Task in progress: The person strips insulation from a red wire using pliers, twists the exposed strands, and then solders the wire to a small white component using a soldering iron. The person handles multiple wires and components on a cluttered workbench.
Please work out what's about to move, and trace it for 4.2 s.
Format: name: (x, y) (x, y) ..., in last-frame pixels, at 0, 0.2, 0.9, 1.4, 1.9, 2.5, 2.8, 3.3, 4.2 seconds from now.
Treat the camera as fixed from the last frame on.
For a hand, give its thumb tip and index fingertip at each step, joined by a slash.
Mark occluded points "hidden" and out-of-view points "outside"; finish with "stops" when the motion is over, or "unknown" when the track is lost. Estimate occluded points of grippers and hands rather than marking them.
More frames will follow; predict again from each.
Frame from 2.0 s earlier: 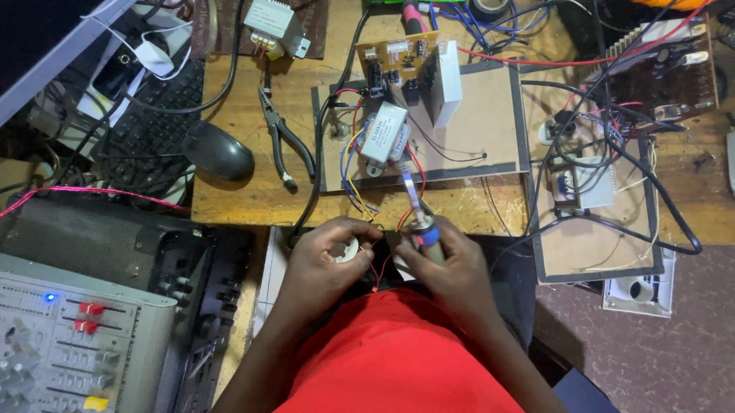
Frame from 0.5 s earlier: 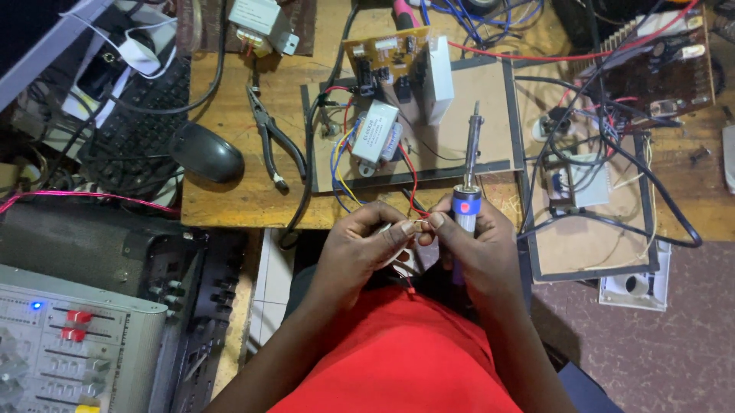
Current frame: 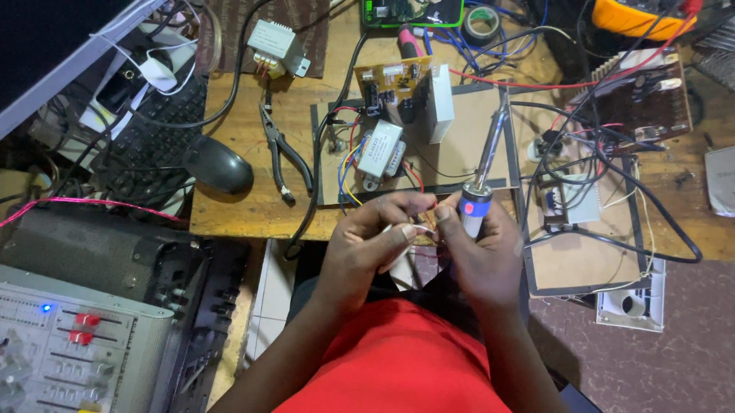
blue-handled soldering iron: (474, 203) (474, 208) (456, 265) (448, 276) (450, 272) (448, 277) (448, 278) (446, 279) (479, 249)
white coil of solder wire: (393, 236) (395, 241) (367, 239) (365, 243) (371, 232) (377, 233) (378, 234) (380, 237) (333, 238)
red LED with thin leads: (425, 255) (427, 258) (418, 250) (413, 263) stops
red transformer wire: (416, 180) (417, 182) (406, 185) (406, 191) (410, 186) (415, 187) (414, 189) (413, 187) (412, 199)
left hand: (417, 225)/(407, 234) (426, 234)/(419, 239) (390, 227)/(389, 240) (394, 234)/(390, 244) (397, 225)/(405, 228) (402, 225)/(407, 231) (401, 228)/(404, 238) (407, 228)/(406, 241) (356, 233)/(353, 240)
right hand: (443, 205)/(443, 210) (443, 213)/(443, 217) (463, 281)/(448, 263) (450, 294)/(457, 269) (454, 288)/(452, 266) (459, 284)/(448, 273) (460, 286)/(447, 274) (459, 285)/(445, 274) (480, 261)/(481, 248)

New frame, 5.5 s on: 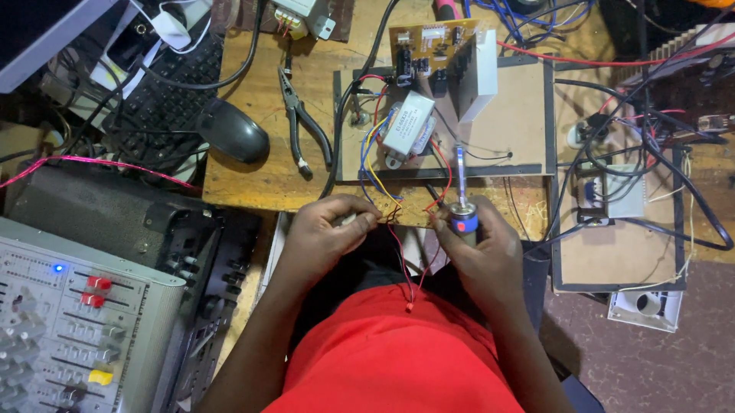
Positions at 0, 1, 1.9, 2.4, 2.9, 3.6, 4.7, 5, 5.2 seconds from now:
blue-handled soldering iron: (463, 216) (487, 249) (493, 270) (480, 287) (468, 293) (466, 291) (452, 294) (495, 283) (476, 258)
white coil of solder wire: (346, 220) (389, 251) (391, 234) (382, 273) (379, 280) (381, 286) (368, 294) (359, 304) (360, 297)
red LED with thin leads: (408, 271) (436, 285) (412, 279) (400, 287) (395, 292) (395, 287) (389, 292) (386, 285) (381, 285)
red transformer wire: (448, 178) (447, 188) (425, 178) (415, 188) (405, 196) (400, 196) (397, 209) (416, 194) (416, 194)
yellow transformer wire: (372, 172) (356, 172) stops
left hand: (374, 220)/(377, 211) (416, 233)/(419, 221) (421, 228)/(422, 227) (401, 248)/(397, 229) (402, 258)/(399, 251) (404, 260)/(399, 259) (384, 272)/(382, 268) (375, 273)/(371, 276) (379, 277)/(377, 282)
right hand: (435, 221)/(443, 216) (454, 258)/(464, 246) (481, 284)/(485, 241) (475, 307)/(481, 271) (461, 310)/(468, 280) (461, 308)/(468, 280) (450, 307)/(453, 284) (481, 288)/(496, 269) (444, 254)/(445, 260)

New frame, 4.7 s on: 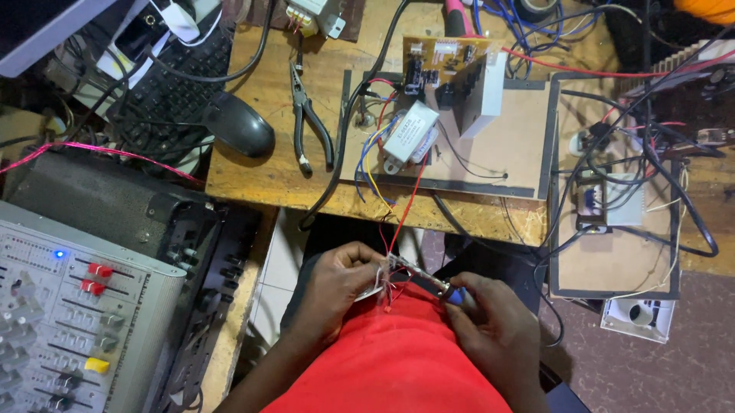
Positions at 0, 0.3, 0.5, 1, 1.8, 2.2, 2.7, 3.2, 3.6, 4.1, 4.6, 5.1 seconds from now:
blue-handled soldering iron: (452, 294) (495, 284) (478, 259) (547, 236) (428, 205) (444, 210) (447, 213) (460, 204) (455, 208) (452, 208) (464, 219) (452, 229)
white coil of solder wire: (369, 290) (360, 300) (361, 293) (305, 241) (325, 207) (321, 209) hidden hidden hidden hidden hidden (385, 242)
red LED with thin leads: (389, 289) (387, 282) (383, 282) (335, 258) (338, 254) (338, 251) (399, 266) (418, 259) (395, 267) stops
red transformer wire: (410, 203) (447, 171) stops
blue transformer wire: (358, 166) (358, 166) (358, 166) (358, 166) (358, 166) (356, 164) (397, 157) (390, 168) (388, 168) (398, 168) (389, 169) (387, 167)
left hand: (385, 269)/(383, 266) (377, 270)/(372, 273) (381, 274)/(379, 279) (326, 226)/(324, 216) (352, 199)/(351, 191) (352, 196)/(353, 192) (406, 201)/(407, 197) (415, 227)/(419, 214) (414, 221)/(411, 214) (421, 229)/(419, 210) (413, 217)/(411, 208) (413, 218)/(410, 211)
right hand: (450, 306)/(453, 284) (481, 289)/(497, 271) (446, 254)/(446, 259) (509, 232)/(513, 218) (394, 209)/(399, 192) (405, 218)/(408, 199) (404, 226)/(411, 210) (425, 214)/(428, 203) (420, 221)/(425, 207) (419, 223)/(424, 211) (428, 224)/(435, 211) (415, 221)/(427, 215)

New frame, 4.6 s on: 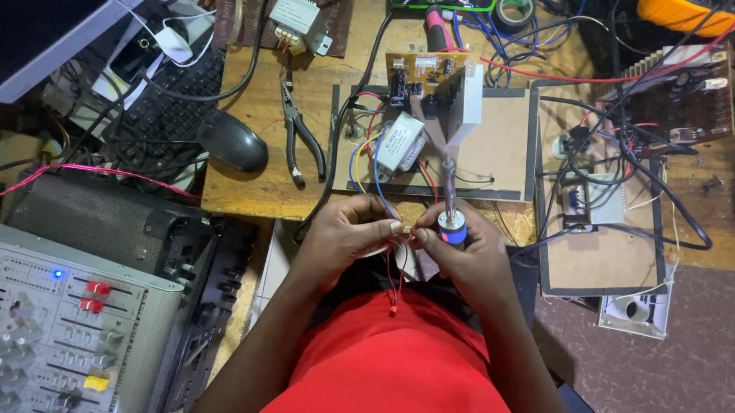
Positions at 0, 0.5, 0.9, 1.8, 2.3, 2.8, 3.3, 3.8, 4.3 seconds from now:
blue-handled soldering iron: (451, 226) (439, 237) (434, 234) (442, 245) (453, 235) (454, 230) (457, 234) (444, 239) (464, 224)
red LED with thin leads: (395, 279) (391, 279) (392, 281) (394, 284) (399, 285) (407, 287) (416, 282) (404, 286) (412, 282)
left hand: (402, 226)/(400, 218) (403, 227)/(400, 221) (407, 231)/(405, 224) (407, 226)/(406, 221) (411, 229)/(409, 225) (412, 229)/(409, 224) (416, 227)/(412, 224) (418, 226)/(413, 224) (412, 221)/(408, 216)

